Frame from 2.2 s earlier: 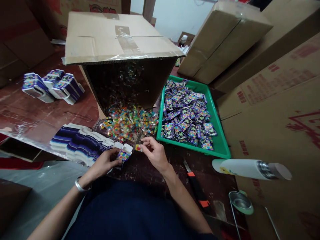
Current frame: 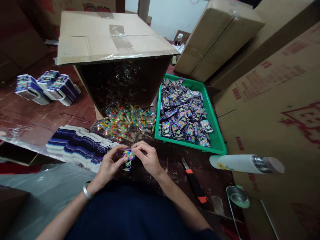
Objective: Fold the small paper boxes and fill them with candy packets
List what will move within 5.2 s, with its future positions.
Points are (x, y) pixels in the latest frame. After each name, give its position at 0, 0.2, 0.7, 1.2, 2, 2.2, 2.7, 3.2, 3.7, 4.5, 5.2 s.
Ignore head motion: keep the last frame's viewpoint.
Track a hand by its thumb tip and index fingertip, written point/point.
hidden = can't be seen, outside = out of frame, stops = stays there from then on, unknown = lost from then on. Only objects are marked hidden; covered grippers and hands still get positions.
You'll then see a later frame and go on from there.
small purple printed paper box: (128, 159) (137, 152) hidden hidden hidden hidden hidden hidden hidden hidden hidden
small purple printed paper box: hidden hidden hidden hidden (120, 171) (130, 167) (133, 160) (129, 158) (128, 157) (126, 164) (126, 163)
fanned stack of flat purple box blanks: (81, 147) (81, 147) (84, 145) (70, 158) (75, 159) (80, 155) (82, 149) stops
left hand: (158, 159)/(157, 150) (156, 162)/(154, 149) (146, 160)/(146, 146) (121, 145)/(117, 132) (142, 156)/(138, 141) (150, 164)/(144, 143) (157, 165)/(156, 155) (154, 165)/(163, 157) (158, 156)/(159, 154) (156, 159)/(150, 154) (154, 160)/(155, 152)
right hand: (161, 152)/(162, 156) (172, 150)/(172, 153) (195, 138)/(190, 136) (133, 167)/(130, 154) (151, 174)/(146, 155) (167, 150)/(164, 145) (171, 152)/(170, 156) (165, 159)/(165, 145) (161, 156)/(164, 152) (159, 154)/(161, 152) (158, 154)/(160, 159)

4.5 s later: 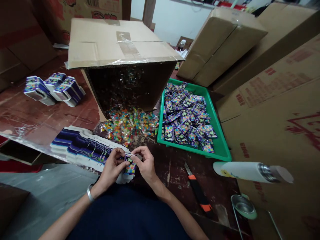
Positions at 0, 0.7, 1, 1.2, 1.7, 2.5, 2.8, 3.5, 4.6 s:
small purple printed paper box: (129, 165) (129, 164) (125, 176) (117, 176) (128, 153) (130, 156) (130, 155) (132, 158) hidden
clear packet of colorful candy: hidden hidden hidden (128, 141) (134, 146) hidden hidden hidden hidden
left hand: (159, 162)/(153, 156) (157, 162)/(158, 154) (153, 169)/(151, 161) (143, 174)/(147, 167) (155, 160)/(155, 155) (157, 161)/(156, 153) (159, 159)/(157, 147) (158, 161)/(157, 148) (155, 169)/(155, 152)
right hand: (162, 156)/(164, 155) (161, 156)/(163, 162) (160, 144)/(163, 145) (161, 140)/(162, 144) (167, 145)/(166, 150) (162, 153)/(163, 159) (162, 153)/(160, 147) (163, 150)/(165, 152) (166, 156)/(165, 154)

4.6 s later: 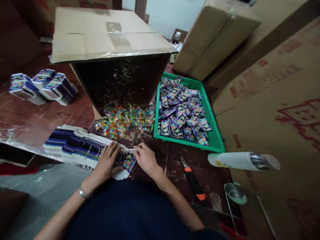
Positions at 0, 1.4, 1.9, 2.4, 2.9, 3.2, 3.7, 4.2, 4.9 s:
small purple printed paper box: (130, 162) (125, 158) (127, 156) (125, 161) (125, 162) (128, 167) (118, 177) (122, 151) (126, 152)
clear packet of colorful candy: hidden hidden hidden hidden hidden hidden (140, 132) (137, 141) hidden
left hand: (152, 166)/(151, 149) (156, 154)/(159, 155) (156, 155)/(154, 144) (154, 157)/(150, 150) (154, 159)/(154, 147) (157, 160)/(155, 155) (142, 178)/(148, 173) (148, 154)/(151, 147) (156, 155)/(154, 141)
right hand: (163, 152)/(162, 150) (158, 157)/(164, 148) (159, 149)/(160, 143) (157, 151)/(160, 150) (156, 150)/(160, 153) (160, 154)/(159, 157) (172, 133)/(169, 135) (170, 138)/(170, 142) (163, 148)/(162, 144)

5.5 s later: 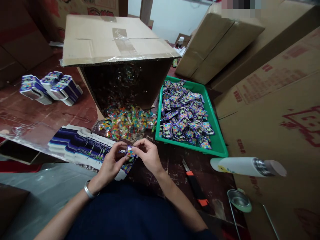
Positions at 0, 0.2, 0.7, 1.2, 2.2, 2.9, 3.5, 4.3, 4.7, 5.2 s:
small purple printed paper box: (130, 154) (132, 155) (142, 151) hidden hidden hidden hidden hidden hidden hidden
small purple printed paper box: (130, 161) (130, 161) (130, 161) (130, 161) (128, 161) (129, 152) (128, 161) (126, 167) (115, 176) (129, 156)
clear packet of colorful candy: hidden hidden (143, 139) (143, 139) (143, 139) (143, 139) (143, 139) (143, 139) (140, 140) (135, 144)
left hand: (158, 157)/(156, 147) (158, 159)/(159, 147) (161, 162)/(160, 147) (155, 167)/(156, 150) (157, 165)/(164, 158) (157, 155)/(151, 145) (157, 159)/(152, 152) (156, 162)/(154, 157) (140, 179)/(147, 174) (158, 163)/(157, 157)
right hand: (162, 149)/(165, 149) (163, 148)/(166, 151) (172, 153)/(172, 152) (209, 143)/(205, 142) (160, 165)/(160, 152) (162, 153)/(162, 150) (163, 153)/(166, 151) (167, 150)/(164, 153) (168, 143)/(169, 141) (167, 145)/(166, 146)

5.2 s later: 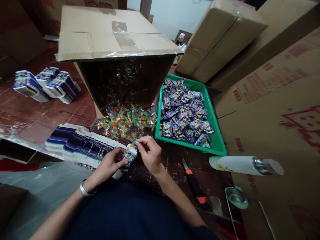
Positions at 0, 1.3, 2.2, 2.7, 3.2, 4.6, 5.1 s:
left hand: (158, 162)/(157, 156) (157, 160)/(154, 148) (152, 167)/(154, 152) (152, 167)/(153, 152) (155, 169)/(161, 160) (157, 157)/(151, 149) (156, 159)/(153, 150)
right hand: (167, 144)/(166, 145) (160, 148)/(162, 150) (228, 136)/(227, 136) (163, 153)/(164, 155) (167, 156)/(165, 148) (162, 150)/(163, 148) (158, 149)/(162, 152)

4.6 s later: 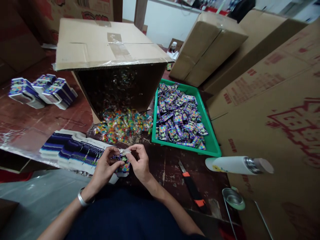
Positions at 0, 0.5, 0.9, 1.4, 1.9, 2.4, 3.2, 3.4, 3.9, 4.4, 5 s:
small purple printed paper box: (123, 162) (122, 166) (123, 167) (115, 185) (125, 157) (125, 158) (124, 160) (121, 163) (176, 102) hidden hidden
clear packet of colorful candy: hidden hidden hidden (146, 121) (133, 144) hidden hidden hidden hidden hidden hidden
left hand: (153, 162)/(147, 154) (152, 164)/(150, 154) (153, 164)/(153, 152) (142, 184)/(150, 169) (153, 160)/(150, 157) (155, 158)/(153, 147) (153, 161)/(152, 148) (153, 159)/(153, 152) (149, 170)/(151, 154) (149, 170)/(150, 155) (149, 169)/(149, 163)
right hand: (158, 154)/(159, 152) (154, 153)/(158, 157) (156, 153)/(158, 160) (176, 125)/(173, 128) (165, 141)/(164, 143) (158, 151)/(158, 150) (156, 150)/(158, 153) (156, 152)/(158, 157) (218, 111)/(219, 111) (166, 151)/(163, 151) (160, 156)/(160, 158)

